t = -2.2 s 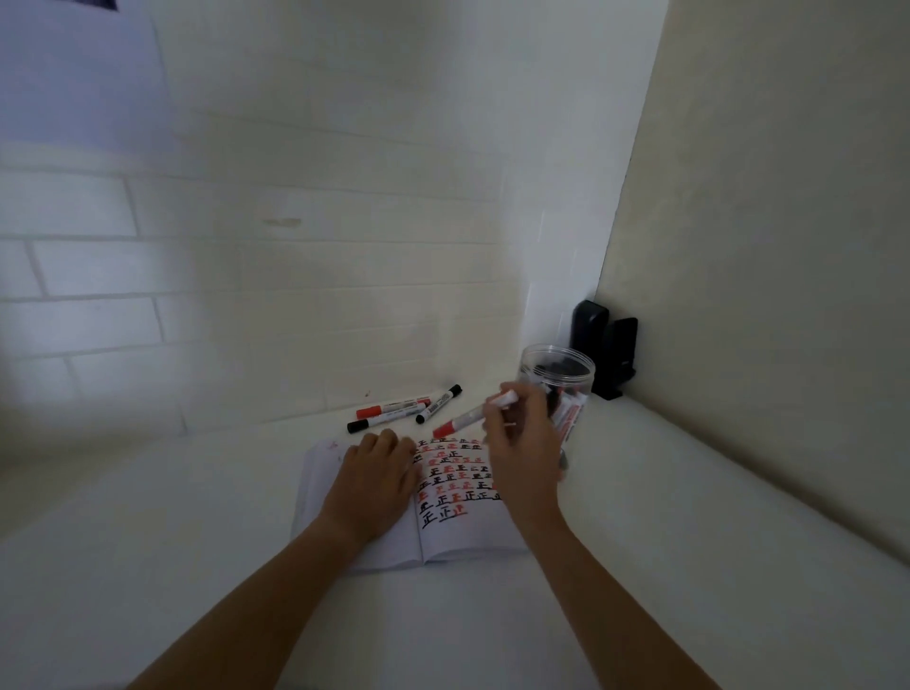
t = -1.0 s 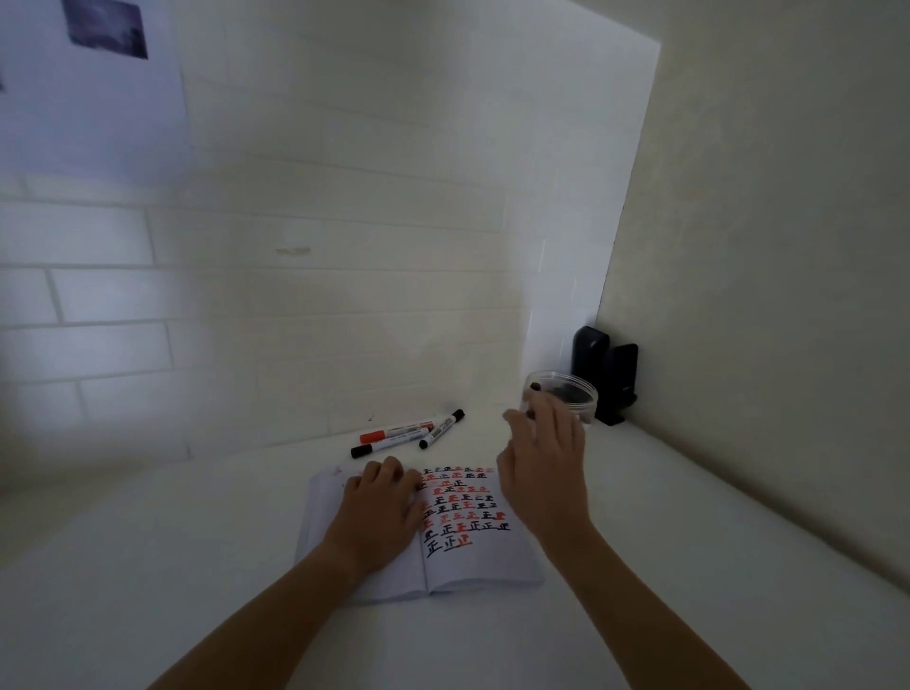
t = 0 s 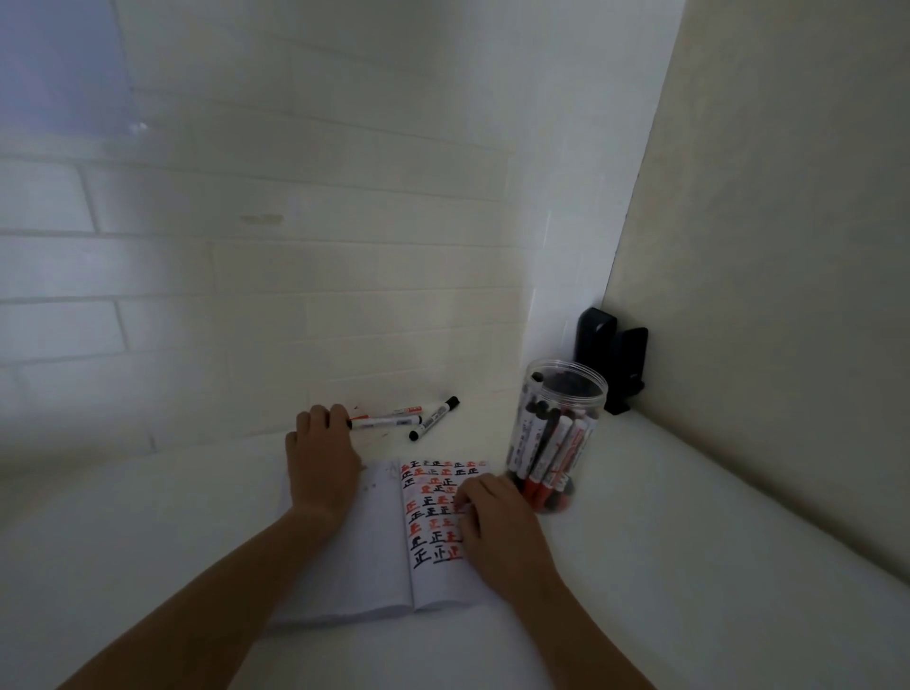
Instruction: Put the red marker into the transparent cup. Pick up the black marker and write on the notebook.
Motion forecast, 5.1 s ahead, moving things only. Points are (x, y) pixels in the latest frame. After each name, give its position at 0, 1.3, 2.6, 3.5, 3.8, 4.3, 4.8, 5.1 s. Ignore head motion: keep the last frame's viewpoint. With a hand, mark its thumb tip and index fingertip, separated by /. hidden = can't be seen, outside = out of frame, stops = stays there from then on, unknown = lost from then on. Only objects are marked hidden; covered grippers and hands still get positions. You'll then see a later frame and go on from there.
black marker: (381, 423) (492, 541) (480, 522) (530, 506) (521, 505) (529, 503) (520, 507) (519, 506)
left hand: (337, 463)/(341, 436) (437, 506)/(436, 518) (423, 502)/(431, 473) stops
right hand: (465, 506)/(457, 506) (439, 522)/(445, 505) (516, 491)/(488, 461) (484, 521)/(502, 534) (480, 522)/(498, 527) (483, 520)/(501, 530) (477, 523)/(495, 534) (477, 528)/(494, 536)

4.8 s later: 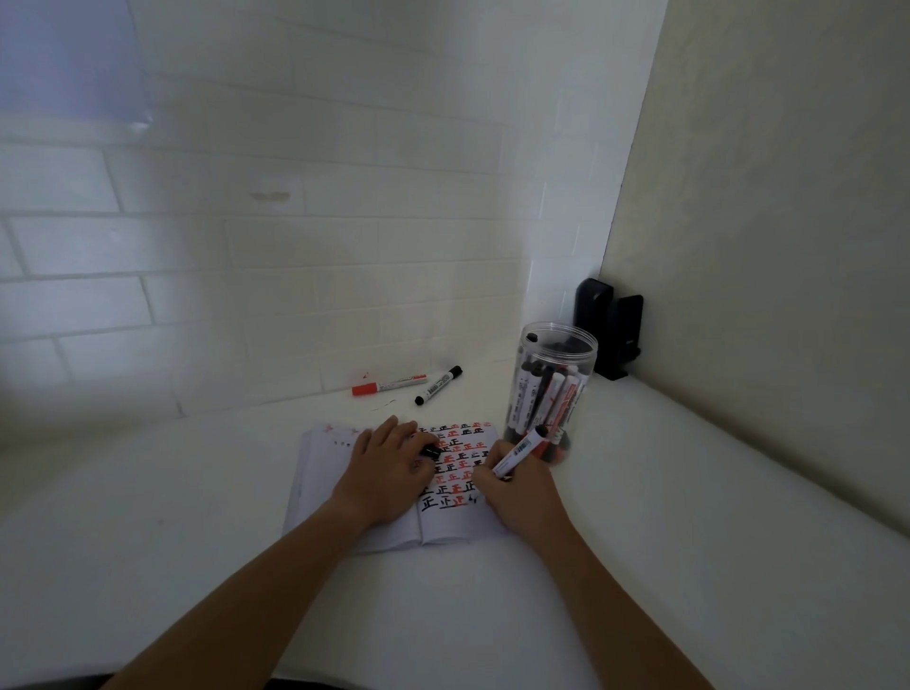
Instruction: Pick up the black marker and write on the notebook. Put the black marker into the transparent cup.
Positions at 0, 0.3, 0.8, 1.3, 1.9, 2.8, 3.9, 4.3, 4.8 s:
black marker: (516, 454) (514, 453) (526, 451) (516, 454) (486, 461) (450, 463) (444, 464) (512, 376) (570, 332)
left hand: (430, 459)/(435, 435) (430, 458)/(435, 435) (429, 454)/(436, 441) (443, 459)/(451, 446) (442, 460)/(454, 447) (444, 461)/(450, 454) (440, 460)/(432, 453) (446, 460)/(426, 414) (439, 465)/(444, 445)
right hand: (478, 472)/(495, 480) (478, 476)/(493, 482) (481, 448)/(496, 462) (467, 451)/(476, 453) (472, 446)/(456, 449) (459, 471)/(464, 466) (460, 460)/(463, 483) (545, 373)/(542, 377) (559, 317)/(571, 334)

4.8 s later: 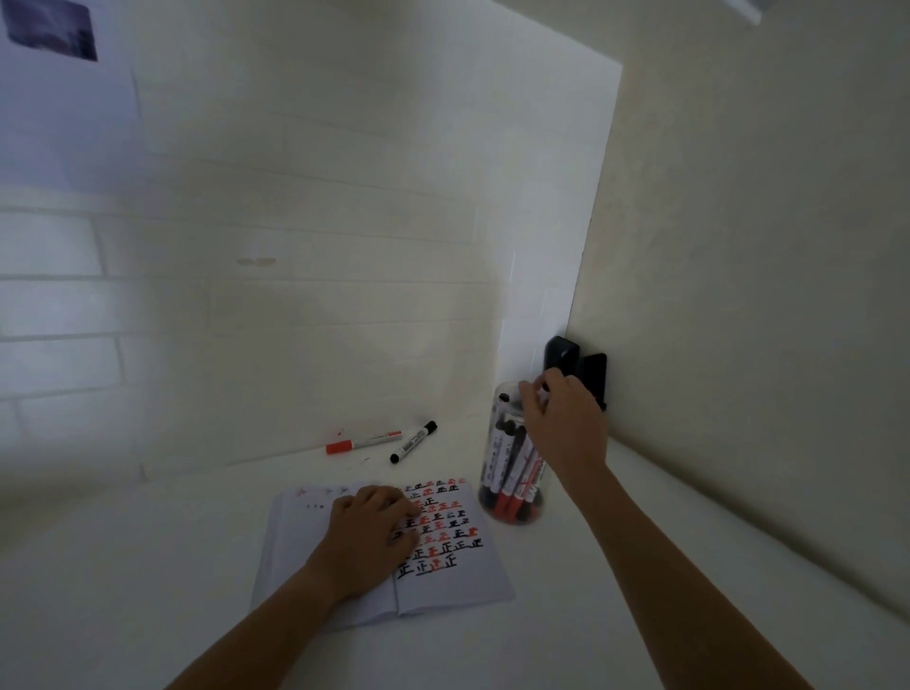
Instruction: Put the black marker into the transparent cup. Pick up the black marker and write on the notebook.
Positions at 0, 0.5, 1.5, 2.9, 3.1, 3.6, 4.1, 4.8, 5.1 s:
black marker: (540, 394) (519, 378) (520, 388) hidden hidden hidden hidden hidden hidden
black marker: (414, 442) (414, 442) (414, 442) (414, 442) (415, 438) (430, 462) (428, 506) (422, 524) (450, 496)
left hand: (414, 528)/(419, 506) (414, 525)/(418, 507) (414, 525)/(419, 507) (406, 450)/(389, 440) (412, 451)/(397, 449) (419, 465)/(407, 472) (394, 513)/(401, 495) (398, 517)/(400, 523) (395, 519)/(398, 512)
right hand: (530, 380)/(541, 395) (514, 377)/(523, 366) (518, 378)/(516, 382) (441, 511)/(439, 510) (441, 509)/(438, 506) (444, 506)/(441, 466) (434, 506)/(435, 505) (410, 528)/(405, 504) (449, 500)/(442, 477)

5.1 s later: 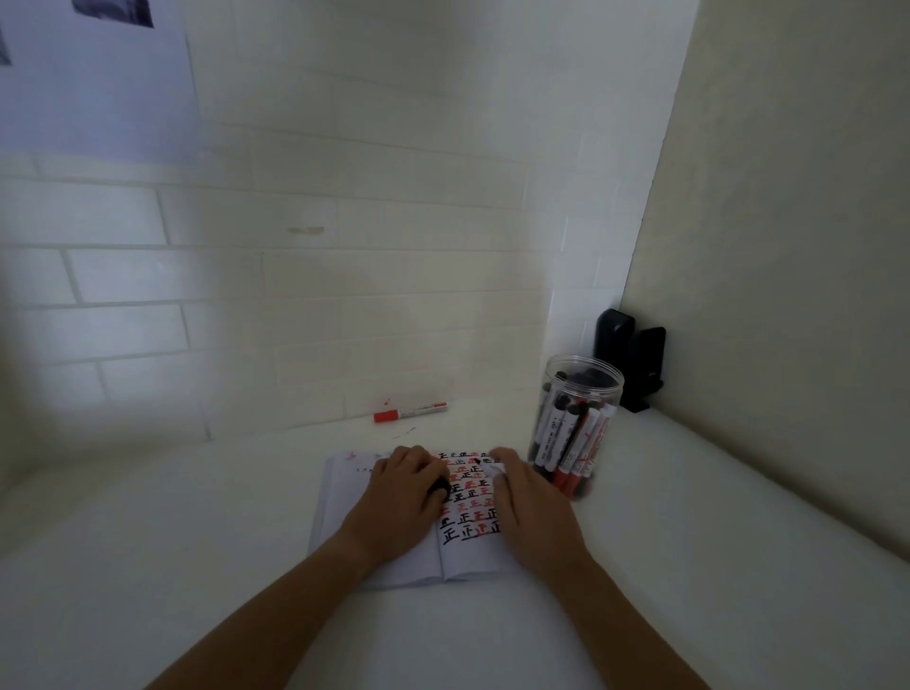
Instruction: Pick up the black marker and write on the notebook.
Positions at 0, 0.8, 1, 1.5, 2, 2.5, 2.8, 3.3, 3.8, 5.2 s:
black marker: (498, 468) (546, 476) (535, 479) (530, 485) (519, 482) (522, 489) (519, 489) (523, 488) (517, 489) (485, 483)
open notebook: (437, 516) (425, 523) (402, 526) (400, 511) stops
left hand: (442, 487)/(445, 481) (440, 500)/(450, 473) (414, 498)/(433, 476) (425, 500)/(433, 465) (424, 492)/(432, 459) (426, 494)/(431, 459) (426, 494)/(431, 459) (427, 493)/(430, 459) (426, 493)/(430, 459) (447, 484)/(456, 470)
right hand: (497, 471)/(490, 449) (512, 461)/(509, 472) (501, 467)/(499, 475) (481, 483)/(487, 490) (474, 494)/(493, 502) (482, 502)/(498, 512) (480, 502)/(499, 514) (486, 504)/(501, 516) (479, 504)/(497, 516) (475, 465)/(458, 473)

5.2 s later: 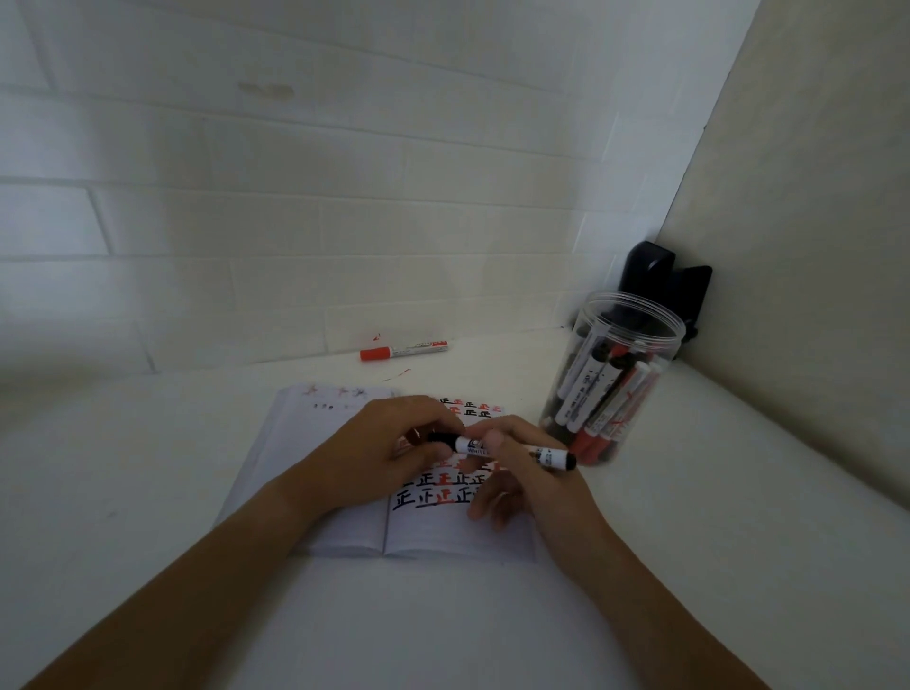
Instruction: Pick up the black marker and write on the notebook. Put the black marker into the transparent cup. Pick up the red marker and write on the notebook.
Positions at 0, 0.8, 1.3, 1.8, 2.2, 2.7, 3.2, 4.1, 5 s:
black marker: (502, 451) (467, 454) (475, 436) (664, 288) (647, 310) (643, 320) hidden hidden hidden
red marker: (404, 350) (404, 350) (404, 350) (404, 350) (404, 350) (404, 350) (404, 350) (459, 368) (459, 448)
left hand: (451, 445)/(464, 430) (465, 450)/(472, 434) (442, 434)/(429, 385) (418, 430)/(430, 425) (420, 429)/(432, 424) (420, 426)/(431, 420) (425, 424)/(428, 417) (426, 361)/(426, 368) (447, 436)/(434, 451)
right hand: (490, 426)/(466, 434) (467, 459)/(466, 452) (485, 446)/(487, 436) (694, 257)/(697, 281) (638, 306)/(662, 328) (650, 292)/(655, 288) (611, 371)/(601, 358) (477, 440)/(474, 434) (446, 457)/(447, 443)

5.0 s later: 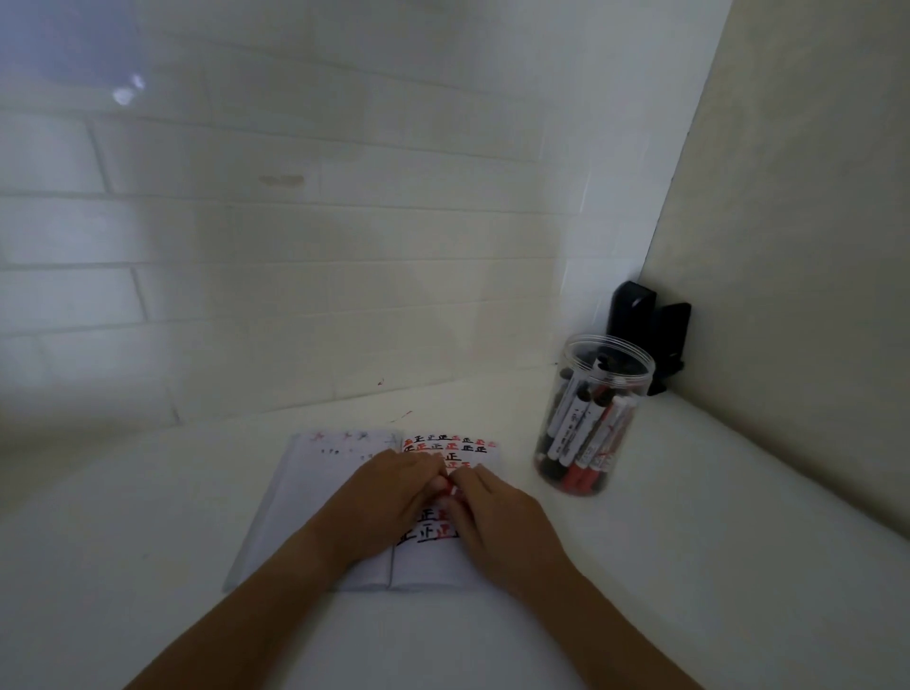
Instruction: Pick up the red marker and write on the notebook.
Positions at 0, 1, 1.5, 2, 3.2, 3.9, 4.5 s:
red marker: (455, 485) (515, 472) (530, 489) (538, 484) (538, 482) (540, 481) (539, 470)
left hand: (445, 474)/(434, 489) (422, 474)/(439, 453) (422, 473)/(439, 453) (416, 468)/(428, 438) (417, 468)/(428, 441) (418, 468)/(429, 440) (441, 482)/(445, 463)
right hand: (444, 494)/(446, 481) (533, 473)/(503, 448) (500, 478)/(497, 472) (496, 480)/(509, 498) (502, 483)/(513, 498) (505, 489)/(520, 501) (497, 460)/(506, 472)

